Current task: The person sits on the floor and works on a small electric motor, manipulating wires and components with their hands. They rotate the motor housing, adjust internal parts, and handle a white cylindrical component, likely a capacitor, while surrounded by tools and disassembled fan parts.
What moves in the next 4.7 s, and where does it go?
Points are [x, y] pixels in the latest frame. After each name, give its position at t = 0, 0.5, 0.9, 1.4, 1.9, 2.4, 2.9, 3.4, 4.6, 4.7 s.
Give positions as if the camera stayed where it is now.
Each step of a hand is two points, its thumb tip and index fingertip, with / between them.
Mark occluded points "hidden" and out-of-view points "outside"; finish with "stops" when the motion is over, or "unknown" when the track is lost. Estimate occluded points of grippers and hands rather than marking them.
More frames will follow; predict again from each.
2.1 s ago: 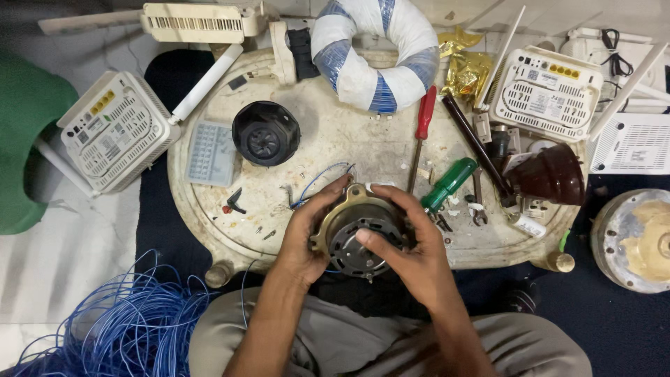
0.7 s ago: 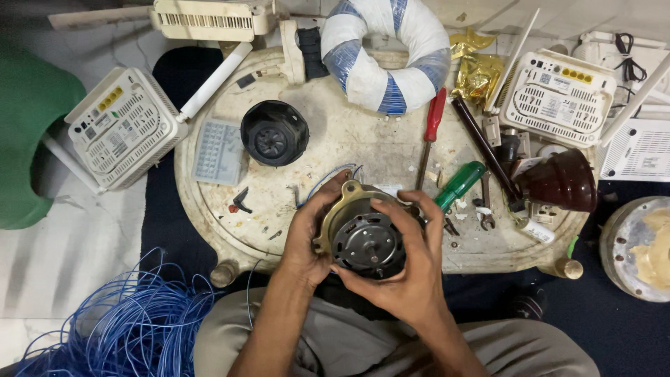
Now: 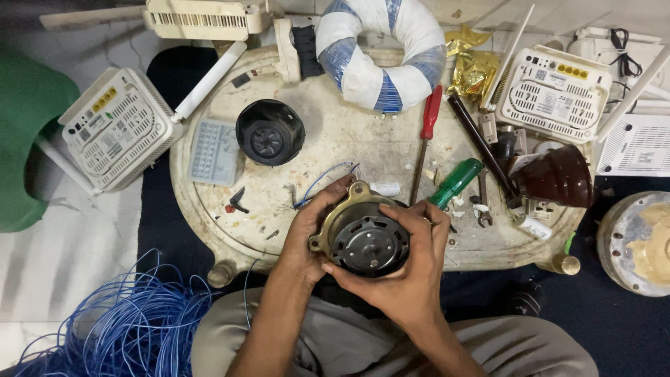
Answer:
black electric motor with brass flange: [364, 232] [362, 234] [362, 234] [360, 235] [365, 237] [371, 235] [376, 243] [381, 239] [368, 235] [369, 235]
left hand: [338, 191]/[354, 181] [338, 192]/[355, 187] [339, 193]/[357, 180] [334, 195]/[352, 178] [338, 184]/[353, 190] [331, 188]/[339, 183] [329, 197]/[330, 193] [322, 198]/[317, 200] [329, 190]/[351, 194] [330, 188]/[352, 191]
right hand: [333, 265]/[392, 209] [332, 270]/[383, 210] [337, 274]/[376, 208] [338, 275]/[370, 206] [339, 278]/[379, 208] [347, 274]/[398, 200] [358, 289]/[397, 203] [390, 286]/[404, 196] [352, 269]/[372, 192] [353, 271]/[371, 197]

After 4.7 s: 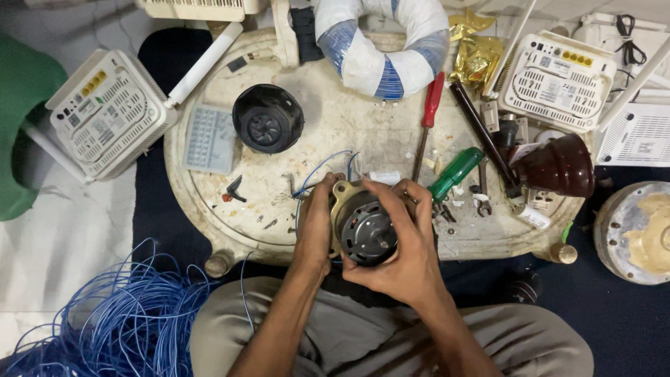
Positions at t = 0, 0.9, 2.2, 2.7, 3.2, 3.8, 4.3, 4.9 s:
black electric motor with brass flange: [366, 223] [363, 220] [375, 206] [391, 197] [403, 200] [406, 214] [411, 202] [418, 199]
long thin metal bolt: hidden hidden [357, 193] [331, 203] [304, 214] hidden hidden [345, 182]
left hand: [326, 175]/[348, 178] [324, 174]/[350, 172] [356, 200]/[343, 164] [389, 240]/[393, 229] [290, 203]/[289, 190] [341, 204]/[346, 189] [350, 187]/[357, 177] [361, 189]/[363, 161]
right hand: [351, 259]/[369, 184] [349, 259]/[356, 186] [353, 260]/[405, 161] [367, 241]/[430, 182] [358, 226]/[451, 193] [355, 252]/[441, 182] [363, 224]/[454, 176] [370, 225]/[460, 179]

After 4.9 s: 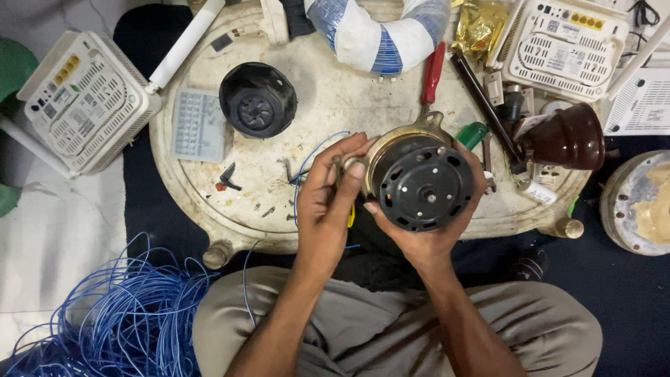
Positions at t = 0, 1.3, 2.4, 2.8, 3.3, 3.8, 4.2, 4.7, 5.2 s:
black electric motor with brass flange: [419, 178] [417, 173] [418, 165] [422, 162] [416, 158] [419, 161] [411, 161] [409, 164] [400, 162]
left hand: [358, 169]/[360, 139] [433, 264]/[429, 249] [417, 242]/[419, 223] [413, 240]/[421, 211] [406, 226]/[416, 199] [399, 218]/[411, 185] [394, 197]/[385, 184] [394, 202]/[388, 187] [392, 196]/[384, 180]
right hand: [368, 206]/[463, 154] [392, 190]/[465, 151] [372, 191]/[458, 145] [378, 185]/[462, 141] [396, 182]/[458, 137] [379, 183]/[455, 135] [378, 180]/[447, 134] [377, 183]/[444, 137] [378, 178]/[435, 137]

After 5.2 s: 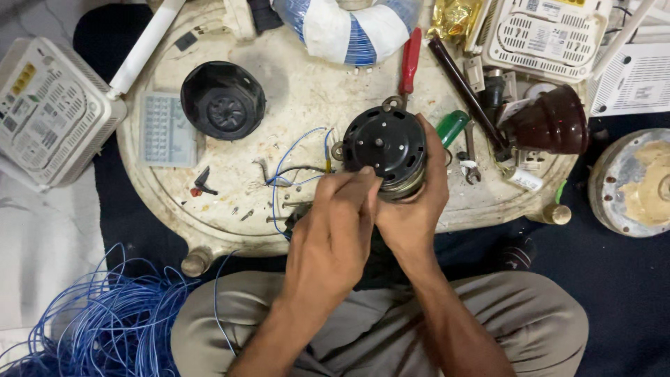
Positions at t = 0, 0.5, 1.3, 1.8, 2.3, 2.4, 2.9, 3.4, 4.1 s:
black electric motor with brass flange: [385, 151] [382, 153] [386, 152] [385, 153] [377, 157] stops
left hand: [375, 190]/[364, 175] [371, 184]/[354, 171] [369, 185]/[364, 169] [369, 185]/[370, 169] [364, 175]/[359, 159] [364, 179]/[362, 160] [364, 183]/[357, 167] [363, 181]/[354, 161] [366, 178]/[359, 161]
right hand: [362, 169]/[421, 123] [358, 174]/[420, 122] [358, 174]/[422, 123] [360, 175]/[415, 124] [354, 182]/[403, 130] stops

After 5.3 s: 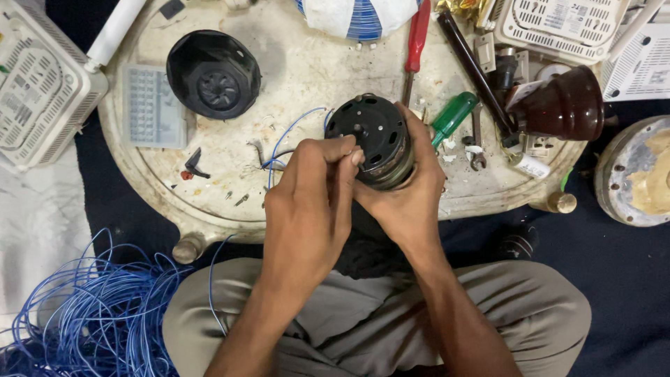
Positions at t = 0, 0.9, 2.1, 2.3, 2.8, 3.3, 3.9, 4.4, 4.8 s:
black electric motor with brass flange: [370, 141] [370, 141] [363, 152] [367, 154] [339, 144] [353, 153] [347, 155] [374, 154] [381, 157]
long thin metal bolt: hidden hidden hidden hidden [308, 126] [330, 129] [300, 137] hidden hidden
left hand: [353, 156]/[342, 144] [367, 174]/[359, 146] [357, 163]/[348, 153] [351, 159]/[347, 153] [318, 126]/[308, 119] [337, 136]/[332, 120] [266, 120]/[255, 106] [292, 117]/[294, 98] [353, 156]/[344, 115]
right hand: [343, 170]/[395, 108] [348, 167]/[399, 106] [344, 177]/[384, 123] [342, 187]/[384, 126] [314, 193]/[352, 100] [333, 196]/[364, 115] [327, 195]/[364, 121] [350, 211]/[404, 124] [386, 209]/[404, 123]

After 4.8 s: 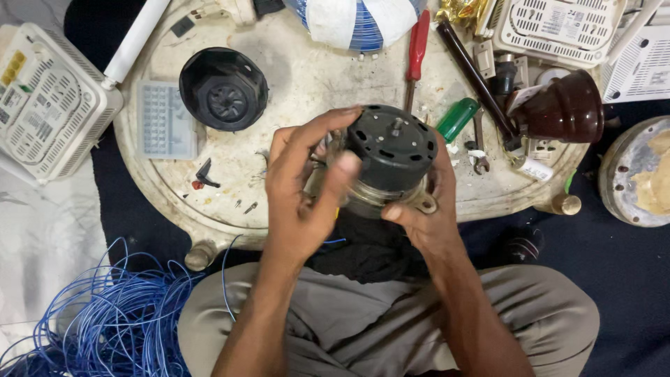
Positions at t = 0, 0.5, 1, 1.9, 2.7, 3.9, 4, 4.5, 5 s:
black electric motor with brass flange: [382, 160] [354, 151] [352, 164] [356, 158] [364, 157] [389, 168] [384, 171] [386, 179] [384, 186]
left hand: [354, 159]/[345, 121] [346, 154]/[320, 120] [306, 125]/[331, 137] [283, 123]/[328, 149] [304, 148]/[324, 143] [281, 140]/[278, 137] [285, 140]/[285, 140] [298, 141]/[304, 139] [298, 142]/[307, 141]
right hand: [387, 210]/[405, 127] [438, 153]/[381, 118] [377, 199]/[392, 144] [382, 171]/[377, 130] [394, 153]/[379, 134] [439, 168]/[406, 134] [430, 175]/[404, 132] [440, 178]/[405, 133] [435, 186]/[407, 140]

